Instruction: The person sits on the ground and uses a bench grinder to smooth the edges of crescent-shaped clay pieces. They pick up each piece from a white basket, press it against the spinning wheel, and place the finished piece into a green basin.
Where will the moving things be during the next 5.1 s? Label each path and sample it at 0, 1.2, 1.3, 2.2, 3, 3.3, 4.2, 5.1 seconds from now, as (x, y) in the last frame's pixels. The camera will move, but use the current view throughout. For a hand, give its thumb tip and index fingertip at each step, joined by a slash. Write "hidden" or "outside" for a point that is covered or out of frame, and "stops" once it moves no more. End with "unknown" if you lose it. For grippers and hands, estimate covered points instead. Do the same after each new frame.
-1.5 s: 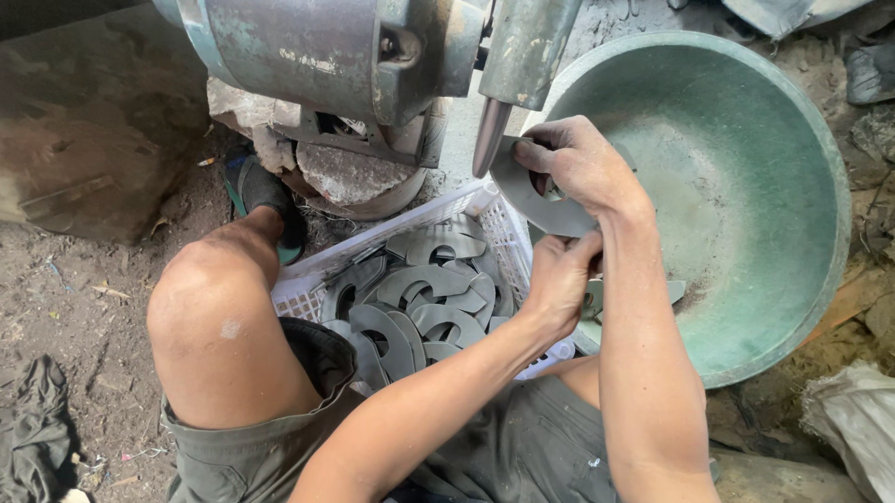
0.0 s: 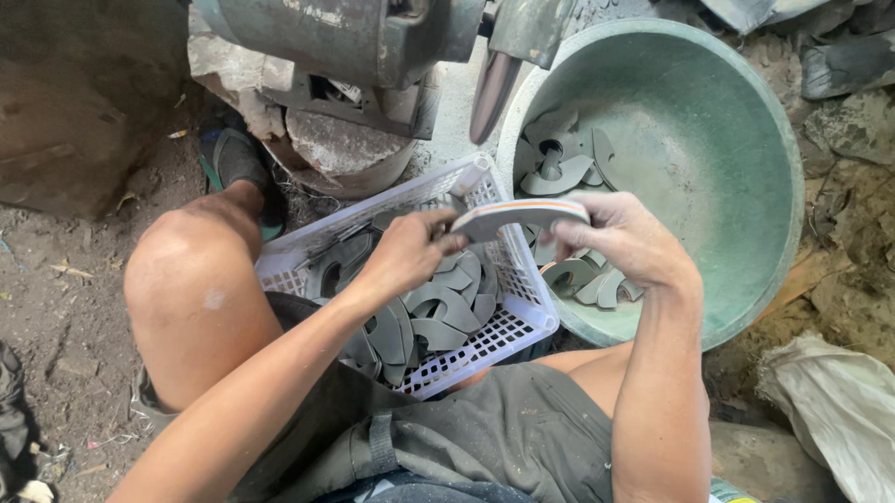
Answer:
gray crescent-shaped piece: (520, 215) (499, 160) (496, 159) (492, 156) (462, 291) hidden hidden hidden
gray crescent-shaped piece: (558, 179) (558, 179) (558, 179) (558, 179) (558, 179) (572, 173) (543, 149) (494, 179)
left hand: (462, 240)/(458, 230) (487, 196)/(494, 195) (484, 192)/(494, 190) (482, 183)/(489, 184) (433, 278)/(435, 274) (438, 277)/(446, 267) (520, 203)/(518, 226) (502, 194)/(515, 212)
right hand: (558, 232)/(540, 216) (518, 147)/(518, 128) (516, 146)/(516, 127) (511, 136)/(512, 116) (560, 208)/(559, 211) (535, 211)/(551, 183) (544, 200)/(537, 185) (509, 132)/(500, 125)

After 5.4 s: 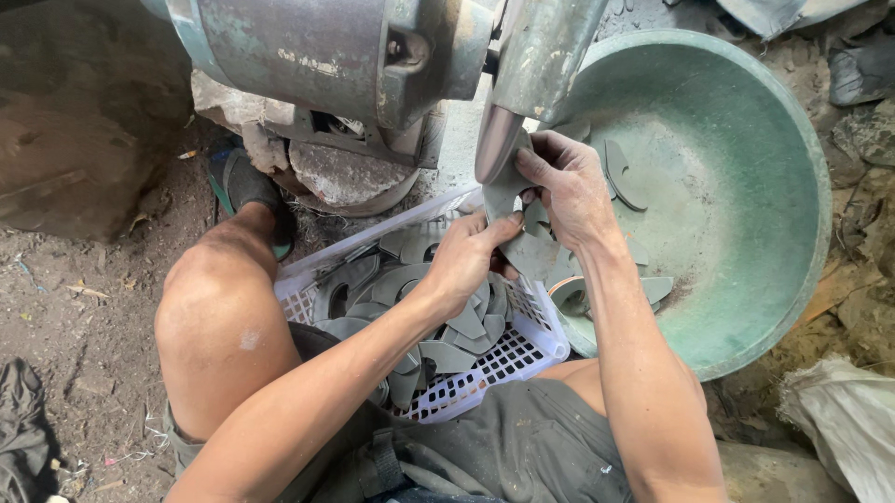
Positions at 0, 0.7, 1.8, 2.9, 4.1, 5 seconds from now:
gray crescent-shaped piece: (503, 207) (516, 195) (509, 233) (532, 196) (533, 193) (556, 219)
left hand: (514, 216)/(526, 232) (523, 196)/(528, 221) (508, 278)/(497, 271) (509, 231)/(520, 236) (514, 216)/(521, 221) (568, 269)/(571, 258)
right hand: (521, 152)/(513, 146) (530, 129)/(520, 123) (527, 207)/(510, 206) (528, 155)/(519, 140) (533, 138)/(524, 125) (541, 170)/(527, 169)

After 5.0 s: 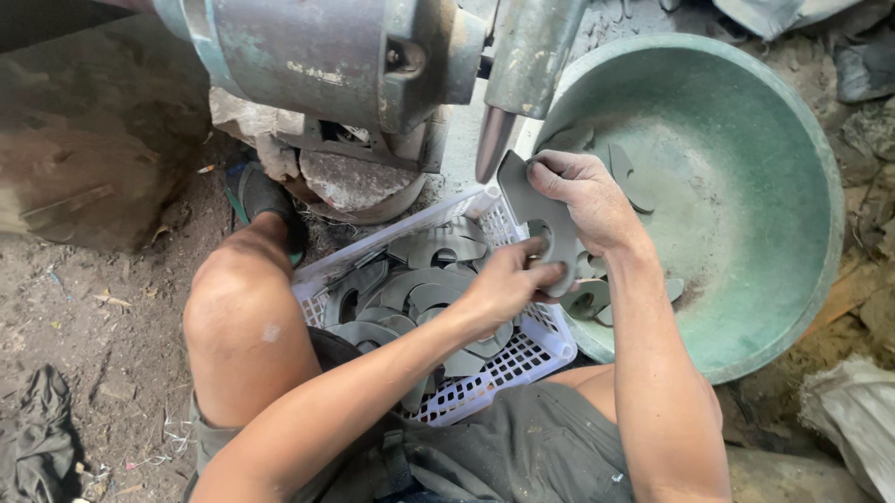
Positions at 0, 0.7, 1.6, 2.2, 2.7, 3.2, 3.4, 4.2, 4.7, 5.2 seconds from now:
gray crescent-shaped piece: (548, 218) (550, 208) (528, 210) (529, 192) (528, 224) (542, 229) (539, 215) (542, 201) (523, 216) (539, 199)
left hand: (561, 266)/(565, 256) (579, 248)/(577, 236) (515, 254)/(523, 252) (508, 227)/(513, 219) (506, 236)/(512, 238) (537, 262)/(538, 263) (543, 241)/(557, 249) (545, 221)/(559, 231) (519, 263)/(509, 250) (544, 252)/(530, 228)
right hand: (531, 170)/(518, 170) (515, 167)/(506, 160) (521, 149)/(507, 156) (535, 122)/(520, 124) (552, 247)/(543, 191) (524, 185)/(517, 177) (514, 160)/(505, 158) (513, 135)/(504, 140) (529, 189)/(517, 190) (561, 161)/(546, 159)

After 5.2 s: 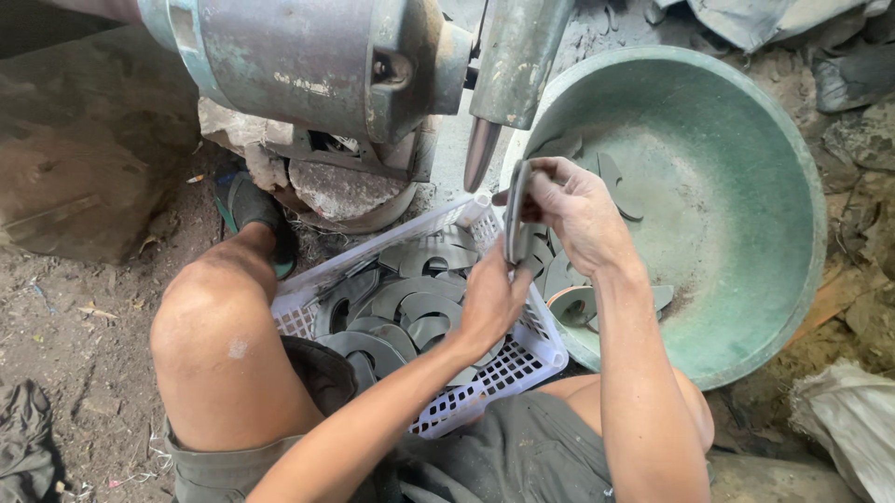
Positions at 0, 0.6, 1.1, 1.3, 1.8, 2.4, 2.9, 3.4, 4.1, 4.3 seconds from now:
gray crescent-shaped piece: (517, 214) (527, 202) (527, 201) (527, 203) (511, 219) (497, 214) (499, 202) (504, 190) stops
left hand: (525, 267)/(511, 243) (603, 208)/(606, 209) (603, 209)/(612, 215) (596, 221)/(605, 223) (563, 248)/(579, 251) (533, 254)/(540, 275) (527, 236)/(536, 253) (527, 221)/(530, 240) (524, 207)/(524, 224) (525, 216)/(525, 233)
right hand: (536, 177)/(522, 175) (512, 163)/(511, 159) (507, 159)/(506, 155) (503, 155)/(501, 156) (497, 154)/(500, 169) (514, 147)/(509, 168) (528, 131)/(517, 154) (542, 114)/(529, 143) (557, 105)/(540, 135) (550, 111)/(533, 142)

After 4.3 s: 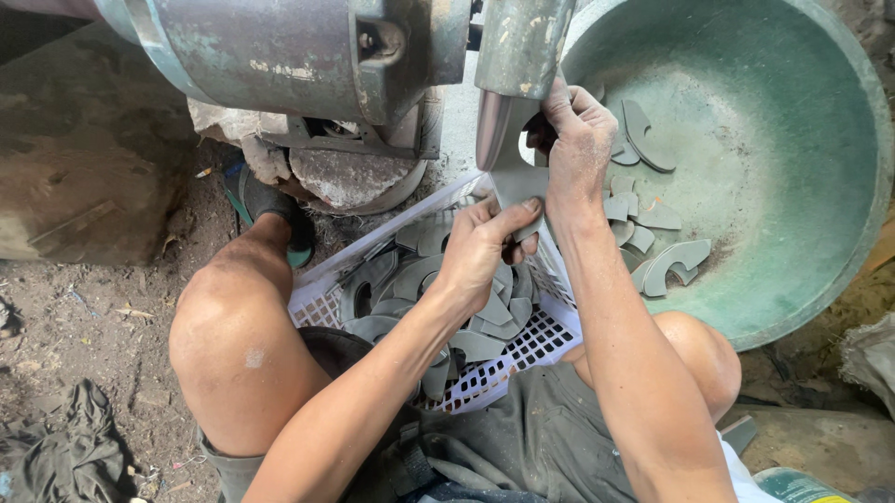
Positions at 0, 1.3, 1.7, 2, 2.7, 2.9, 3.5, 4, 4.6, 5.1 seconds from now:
gray crescent-shaped piece: (513, 168) (560, 215) (558, 249) (538, 273) (498, 204) (487, 189) (482, 183) (486, 191) (448, 311) hidden
gray crescent-shaped piece: hidden hidden (586, 271) (586, 271) (586, 271) (586, 271) (586, 271) (586, 271) (594, 223) (568, 197)
left hand: (535, 201)/(536, 218) (649, 223)/(661, 229) (542, 331)/(544, 321) (490, 302)/(497, 277) (478, 239)/(492, 233) (467, 220)/(482, 218) (462, 213)/(477, 213) (465, 215)/(478, 213) (445, 276)/(450, 261) (499, 245)/(509, 256)
right hand: (558, 75)/(539, 113) (527, 178)/(516, 168) (521, 228)/(514, 215) (520, 231)/(510, 217) (527, 192)/(518, 172) (514, 176)/(506, 155) (508, 170)/(500, 149) (518, 170)/(509, 160) (576, 257)/(594, 244) (551, 237)/(589, 188)

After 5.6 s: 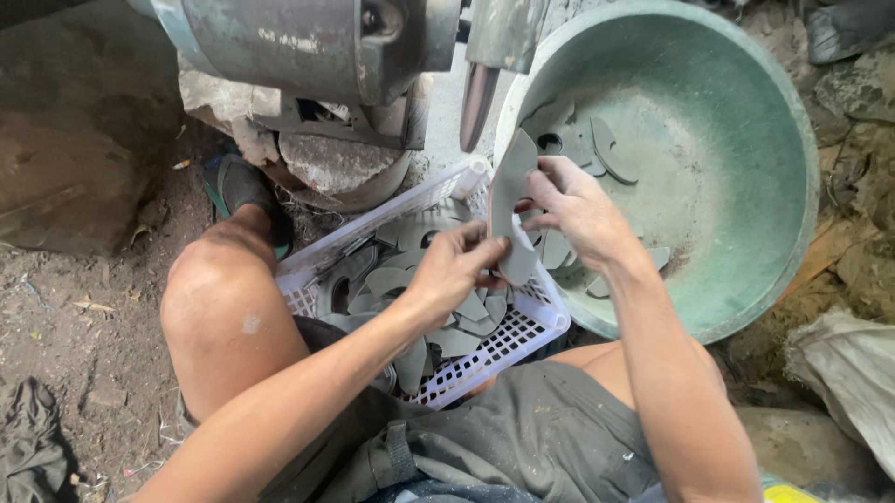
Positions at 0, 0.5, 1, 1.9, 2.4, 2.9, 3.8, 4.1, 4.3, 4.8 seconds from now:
gray crescent-shaped piece: (509, 203) (485, 193) (483, 182) (492, 162) (491, 160) (481, 192) (506, 204) (513, 175) (511, 174) (508, 161)
left hand: (502, 240)/(513, 244) (497, 214)/(512, 230) (497, 201)/(511, 215) (505, 172)/(517, 196) (503, 173)/(518, 191) (494, 210)/(509, 226) (495, 211)/(515, 220) (495, 216)/(510, 217) (494, 214)/(506, 219) (488, 198)/(502, 204)
right hand: (534, 179)/(524, 172) (494, 149)/(484, 149) (491, 130)/(485, 130) (500, 95)/(492, 100) (499, 97)/(490, 99) (487, 144)/(479, 144) (519, 163)/(504, 146) (518, 137)/(507, 127) (509, 138)/(499, 124) (504, 118)/(495, 107)

